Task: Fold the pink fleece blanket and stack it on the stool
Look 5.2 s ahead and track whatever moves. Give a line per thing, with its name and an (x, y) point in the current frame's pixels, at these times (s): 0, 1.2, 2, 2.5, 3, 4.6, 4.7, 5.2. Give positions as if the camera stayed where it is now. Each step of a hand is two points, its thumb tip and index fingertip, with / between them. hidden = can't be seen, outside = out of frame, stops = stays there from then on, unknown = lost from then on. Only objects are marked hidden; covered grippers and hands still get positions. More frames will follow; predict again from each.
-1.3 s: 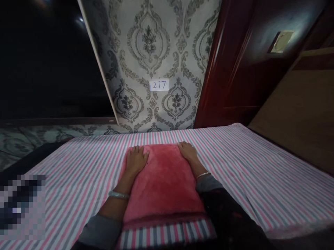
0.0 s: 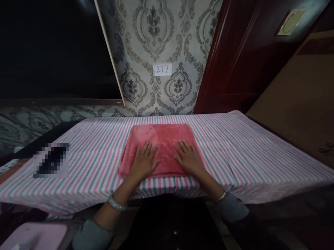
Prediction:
pink fleece blanket: (162, 148) (162, 148) (162, 148) (162, 148) (162, 148) (162, 148) (162, 148) (183, 148)
left hand: (158, 160)/(157, 147) (170, 180)/(168, 162) (170, 147)/(173, 138) (167, 132)/(167, 127) (161, 133)/(159, 127) (131, 149)/(127, 146) (132, 148)/(131, 147) (153, 152)/(151, 148)
right hand: (174, 156)/(173, 145) (170, 170)/(165, 159) (157, 169)/(151, 158) (157, 168)/(151, 157) (164, 141)/(162, 135) (187, 142)/(186, 139) (186, 141)/(184, 139) (207, 134)/(205, 128)

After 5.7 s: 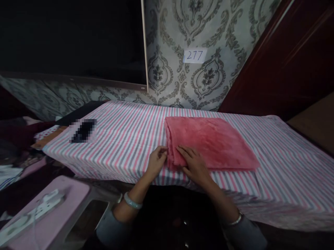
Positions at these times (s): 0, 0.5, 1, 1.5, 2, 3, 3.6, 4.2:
left hand: (167, 153)/(168, 151) (168, 155)/(168, 152) (170, 156)/(171, 152) (171, 157)/(173, 160) (173, 160)/(176, 154) (172, 153)/(175, 152) (172, 157)/(178, 156) (172, 160)/(176, 165)
right hand: (180, 164)/(175, 149) (187, 152)/(184, 149) (187, 152)/(184, 149) (187, 152)/(184, 149) (185, 153)/(184, 149) (186, 162)/(187, 146) stops

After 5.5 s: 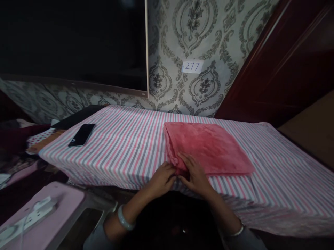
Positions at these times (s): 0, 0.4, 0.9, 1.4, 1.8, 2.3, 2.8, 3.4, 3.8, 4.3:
pink fleece blanket: (202, 147) (202, 146) (202, 146) (197, 146) (199, 146) (197, 139) (187, 146) stops
left hand: (177, 176)/(179, 180) (161, 155)/(166, 151) (181, 161)/(181, 149) unknown
right hand: (178, 175)/(178, 155) (181, 173)/(174, 158) (189, 169)/(190, 155) (236, 150)/(235, 142) (237, 144)/(232, 144) (232, 142)/(234, 130) (210, 135)/(211, 126) (197, 131)/(199, 128) (197, 131)/(199, 128) (193, 128)/(193, 123)

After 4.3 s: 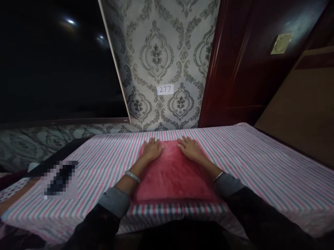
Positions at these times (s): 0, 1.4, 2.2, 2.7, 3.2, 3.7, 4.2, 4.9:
pink fleece blanket: (173, 168) (173, 168) (173, 168) (173, 168) (178, 148) (176, 179) (175, 178) (171, 181)
left hand: (163, 147)/(158, 141) (166, 177)/(164, 163) (152, 182)/(153, 168) (141, 199)/(146, 182) (126, 149)/(130, 138) (148, 145)/(145, 149) (144, 148)/(144, 149) (143, 148)/(142, 149)
right hand: (179, 146)/(178, 140) (177, 175)/(176, 161) (200, 185)/(197, 171) (216, 199)/(208, 180) (227, 143)/(223, 136) (195, 141)/(193, 143) (195, 148)/(194, 144) (183, 146)/(184, 145)

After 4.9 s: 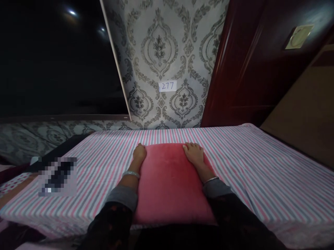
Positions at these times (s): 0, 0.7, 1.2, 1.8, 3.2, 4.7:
left hand: (142, 146)/(142, 147) (144, 147)/(140, 149) (140, 145)/(139, 146) (141, 159)/(137, 162) (140, 156)/(138, 148) (131, 208)/(133, 208)

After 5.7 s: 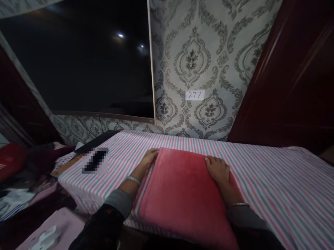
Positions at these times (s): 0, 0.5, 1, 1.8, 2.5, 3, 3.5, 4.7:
pink fleece blanket: (186, 190) (186, 190) (186, 190) (186, 190) (186, 190) (189, 188) (198, 180) (197, 182)
left hand: (161, 152)/(160, 151) (163, 153)/(163, 149) (163, 152)/(162, 150) (161, 147)/(161, 146) (173, 158)/(172, 151) (169, 148)/(165, 147) (167, 131)/(163, 129) (156, 184)/(151, 187)

